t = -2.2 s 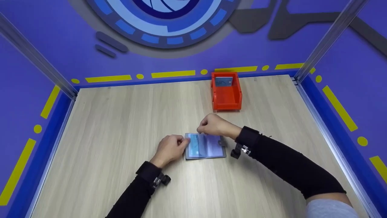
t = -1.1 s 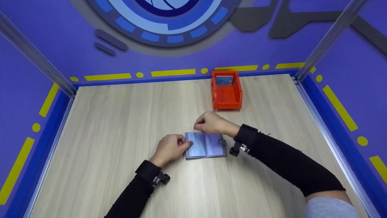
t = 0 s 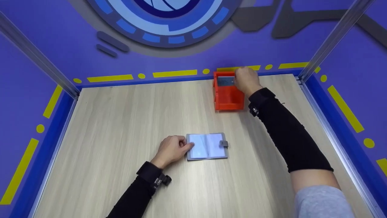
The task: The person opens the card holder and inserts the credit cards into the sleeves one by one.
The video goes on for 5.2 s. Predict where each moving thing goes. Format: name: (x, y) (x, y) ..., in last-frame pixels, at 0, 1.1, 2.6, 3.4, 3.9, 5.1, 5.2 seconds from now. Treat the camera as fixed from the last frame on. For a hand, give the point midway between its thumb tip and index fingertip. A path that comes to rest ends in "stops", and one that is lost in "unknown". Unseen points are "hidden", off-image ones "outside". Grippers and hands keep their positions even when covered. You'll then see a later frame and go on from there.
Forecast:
teal credit card: (226, 81) (224, 81) (226, 79) (219, 83) (214, 113) (213, 142) (213, 142)
right hand: (238, 81) (236, 81) (237, 77) (230, 92) (225, 122) (228, 147) (228, 147)

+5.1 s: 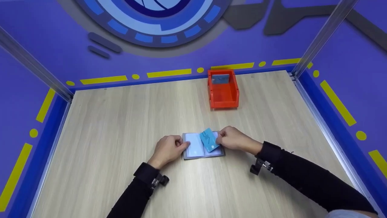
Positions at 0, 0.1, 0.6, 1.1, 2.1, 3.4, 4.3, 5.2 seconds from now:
teal credit card: (209, 140) (209, 140) (205, 141) (202, 142) (196, 144) stops
right hand: (224, 144) (224, 144) (219, 148) (217, 148) (209, 152) (205, 151) (214, 133) (214, 136)

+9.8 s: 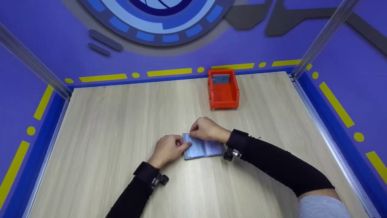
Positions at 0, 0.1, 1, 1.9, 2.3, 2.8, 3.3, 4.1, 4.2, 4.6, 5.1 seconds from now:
right hand: (193, 138) (193, 136) (216, 98) (229, 82) (231, 78) (231, 74) stops

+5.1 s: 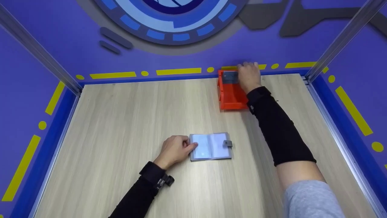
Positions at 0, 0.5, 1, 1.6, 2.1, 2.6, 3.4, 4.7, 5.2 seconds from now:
teal credit card: (230, 77) (230, 78) (230, 80) (230, 80) (231, 77) (235, 71) (221, 93) (217, 143) (217, 143)
right hand: (242, 73) (242, 76) (240, 81) (240, 81) (241, 79) (245, 73) (231, 102) (232, 148) (232, 148)

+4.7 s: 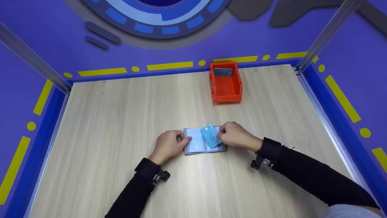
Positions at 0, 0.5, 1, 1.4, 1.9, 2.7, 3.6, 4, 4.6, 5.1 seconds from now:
teal credit card: (210, 136) (211, 136) (210, 137) (211, 138) (208, 139) (205, 138) (203, 138) (201, 139) (198, 139) (197, 139)
right hand: (225, 140) (225, 140) (225, 141) (226, 141) (223, 142) (222, 143) (219, 145) (213, 147) (209, 146) (208, 146)

